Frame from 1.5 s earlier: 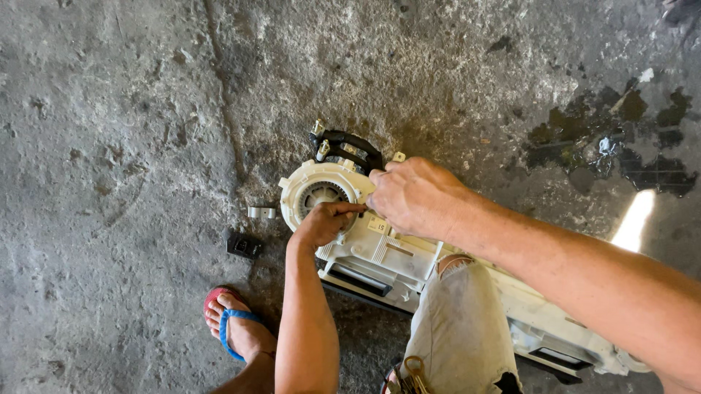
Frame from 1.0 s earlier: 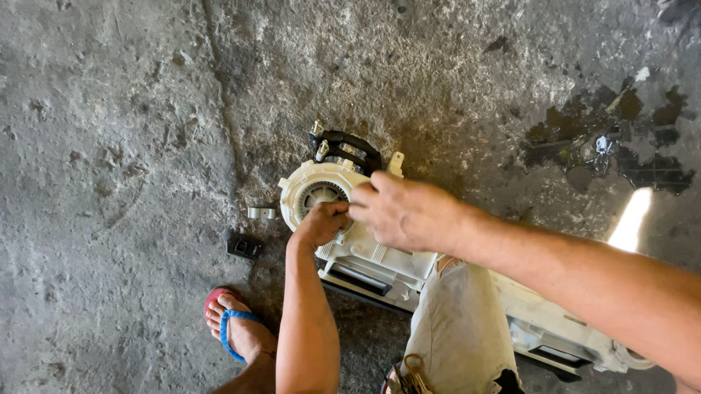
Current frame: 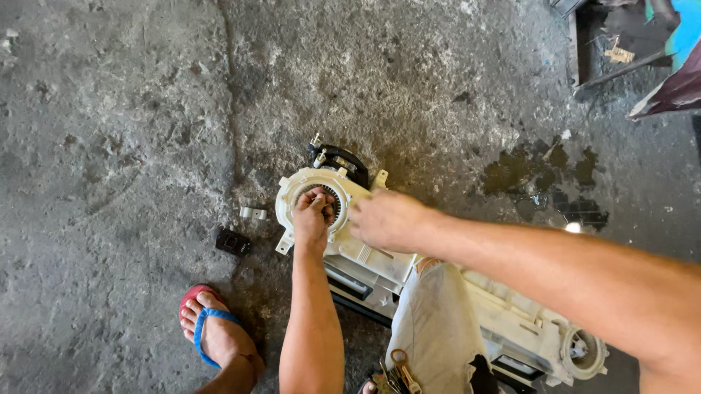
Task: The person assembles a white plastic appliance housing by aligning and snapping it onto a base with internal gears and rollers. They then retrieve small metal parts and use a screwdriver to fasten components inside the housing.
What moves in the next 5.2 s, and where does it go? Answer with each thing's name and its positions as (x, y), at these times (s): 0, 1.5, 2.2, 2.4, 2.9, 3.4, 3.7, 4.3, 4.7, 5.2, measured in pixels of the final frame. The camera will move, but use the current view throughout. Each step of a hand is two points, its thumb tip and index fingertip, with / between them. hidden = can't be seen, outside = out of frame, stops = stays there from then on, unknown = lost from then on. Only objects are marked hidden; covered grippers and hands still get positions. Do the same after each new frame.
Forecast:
screwdriver with black and blue handle: hidden (368, 218) (354, 215) (362, 216) (362, 218) (362, 218) (394, 222) (457, 230) (461, 255) (470, 259)
handful of small dark screws: (326, 211) (339, 213) (331, 207) (327, 212) (329, 210) (327, 212) (330, 209) (369, 205) (378, 223) (394, 236)
left hand: (322, 190)/(323, 188) (341, 194)/(346, 189) (329, 181)/(336, 179) (326, 185)/(332, 181) (329, 186)/(335, 178) (326, 187)/(330, 180) (325, 182)/(330, 178) (370, 175)/(371, 183) (377, 194)/(379, 204) (389, 210)/(395, 215)
right hand: (373, 230)/(369, 223) (389, 226)/(384, 218) (356, 217)/(369, 213) (376, 223)/(385, 221) (369, 227)/(381, 221) (374, 225)/(382, 223) (362, 215)/(376, 221) (477, 257)/(477, 237) (483, 285)/(480, 263) (490, 290)/(495, 267)

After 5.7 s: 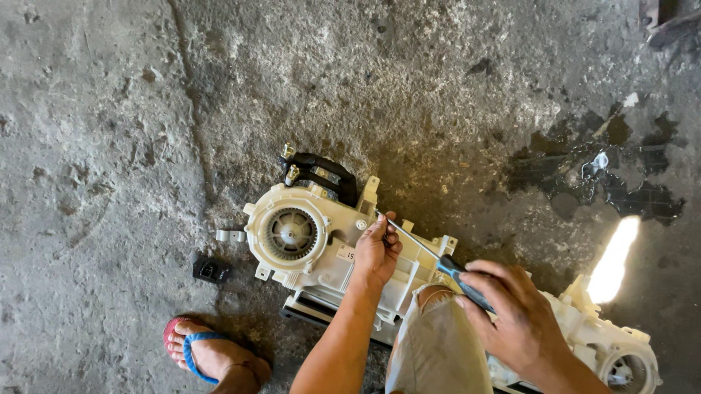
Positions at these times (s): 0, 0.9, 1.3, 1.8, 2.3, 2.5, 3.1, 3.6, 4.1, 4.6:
screwdriver with black and blue handle: (439, 259) (406, 233) (390, 223) (381, 210) (383, 208) (379, 210) (383, 208) (376, 208) (379, 204) (382, 199)
handful of small dark screws: (388, 243) (381, 244) hidden hidden hidden hidden hidden (313, 238) (316, 246) (315, 247)
left hand: (380, 216)/(390, 215) (376, 220)/(384, 218) (380, 225)/(389, 226) (352, 220)/(357, 208) (340, 208)/(346, 207) (337, 209)/(345, 205) (329, 210)/(339, 205) (307, 216)/(317, 208) (313, 221)/(325, 216) (313, 223)/(323, 218)
right hand: (461, 302)/(467, 278) (417, 261)/(418, 240) (436, 253)/(406, 246) (389, 211)/(390, 181) (383, 198)/(398, 160) (381, 203)/(402, 182) (379, 201)/(403, 174) (410, 231)/(368, 217) (428, 260)/(390, 220) (422, 212)/(390, 225)

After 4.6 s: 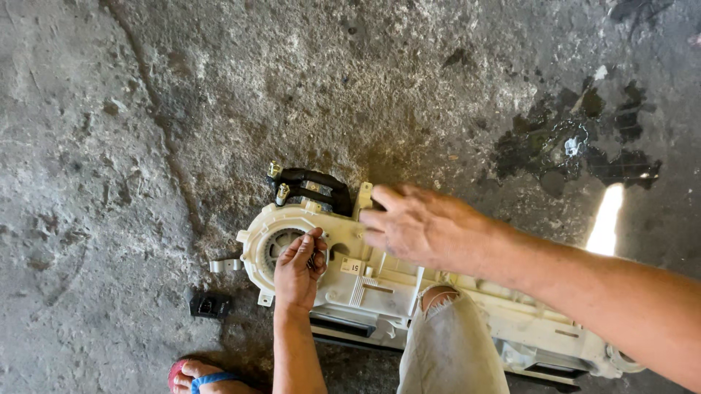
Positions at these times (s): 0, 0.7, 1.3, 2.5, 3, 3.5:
handful of small dark screws: (313, 262) (313, 265) (313, 262) (315, 257) (321, 246) hidden
left hand: (308, 237)/(318, 231) (306, 242)/(317, 236) (308, 239)/(318, 232) (308, 235)/(319, 229) (312, 224)/(323, 218) (312, 216)/(323, 210)
right hand: (420, 213)/(389, 230) (412, 216)/(401, 203) (418, 214)/(357, 218) (371, 230)/(376, 211) (389, 203)/(403, 206) (386, 203)/(396, 195)

